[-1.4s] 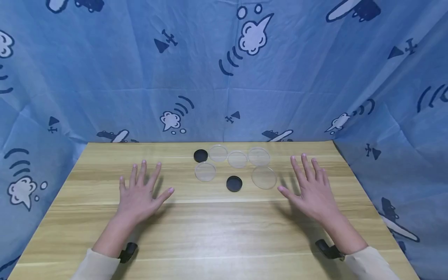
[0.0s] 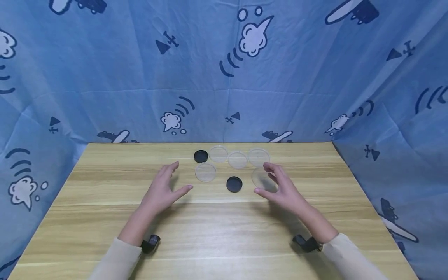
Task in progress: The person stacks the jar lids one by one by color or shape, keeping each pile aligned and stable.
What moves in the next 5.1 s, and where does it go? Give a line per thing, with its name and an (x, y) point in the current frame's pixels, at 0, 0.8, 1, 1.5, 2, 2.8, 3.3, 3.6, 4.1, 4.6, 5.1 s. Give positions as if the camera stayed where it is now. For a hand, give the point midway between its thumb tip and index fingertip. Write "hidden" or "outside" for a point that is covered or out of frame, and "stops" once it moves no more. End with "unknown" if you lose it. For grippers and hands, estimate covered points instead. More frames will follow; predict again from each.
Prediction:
larger black jar lid: (234, 184) (234, 184) (234, 184) (234, 184) (234, 184) (233, 183) (229, 186) (221, 188) (208, 197) (198, 202) (195, 203)
left hand: (193, 174) (219, 177) (226, 177) (239, 182) (240, 184) (241, 184) (236, 186) (228, 189) (214, 197) (204, 202) (201, 203)
right hand: (267, 176) (256, 179) (254, 180) (246, 182) (245, 184) (244, 184) (239, 186) (230, 189) (216, 197) (207, 202) (204, 203)

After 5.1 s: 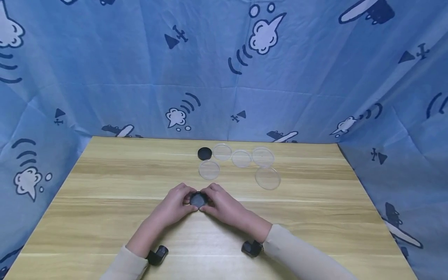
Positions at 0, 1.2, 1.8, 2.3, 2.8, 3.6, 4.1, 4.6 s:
right hand: (208, 200) (208, 197) (216, 159) (214, 150) (212, 149) (210, 151) stops

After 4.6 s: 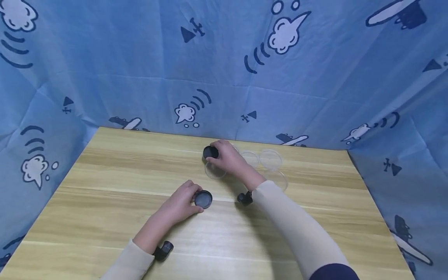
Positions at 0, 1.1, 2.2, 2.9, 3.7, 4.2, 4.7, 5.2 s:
smaller black jar lid: (211, 152) (211, 193) (204, 198) stops
right hand: (216, 153) (216, 194) (208, 197) (209, 197) (213, 198) (213, 198) (213, 198) (218, 192)

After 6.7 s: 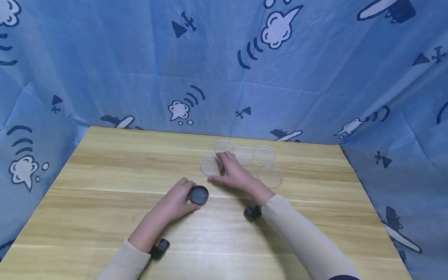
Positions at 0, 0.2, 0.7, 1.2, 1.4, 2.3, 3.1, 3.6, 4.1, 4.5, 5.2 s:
clear round lid: (211, 166) (211, 166) (211, 166) (212, 167) (213, 167) (224, 178) (232, 191) (236, 198) stops
right hand: (220, 166) (219, 166) (220, 165) (221, 166) (222, 166) (233, 177) (242, 191) (244, 198) stops

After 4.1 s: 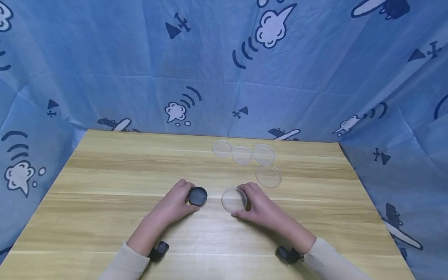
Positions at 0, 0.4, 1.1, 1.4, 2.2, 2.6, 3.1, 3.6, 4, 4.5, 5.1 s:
right hand: (243, 201) (242, 201) (242, 202) (242, 202) (255, 163) (254, 157) (250, 153) (249, 153) (248, 153) (247, 155) (249, 160)

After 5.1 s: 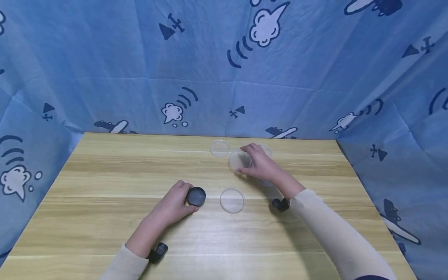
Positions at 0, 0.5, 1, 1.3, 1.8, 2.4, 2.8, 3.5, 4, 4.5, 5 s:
clear round lid: (239, 161) (241, 165) (242, 167) (242, 175) (239, 194) (233, 198) stops
right hand: (247, 159) (247, 164) (247, 166) (247, 175) (245, 193) (238, 199) (238, 199) (238, 199) (239, 196) (240, 195) (242, 168)

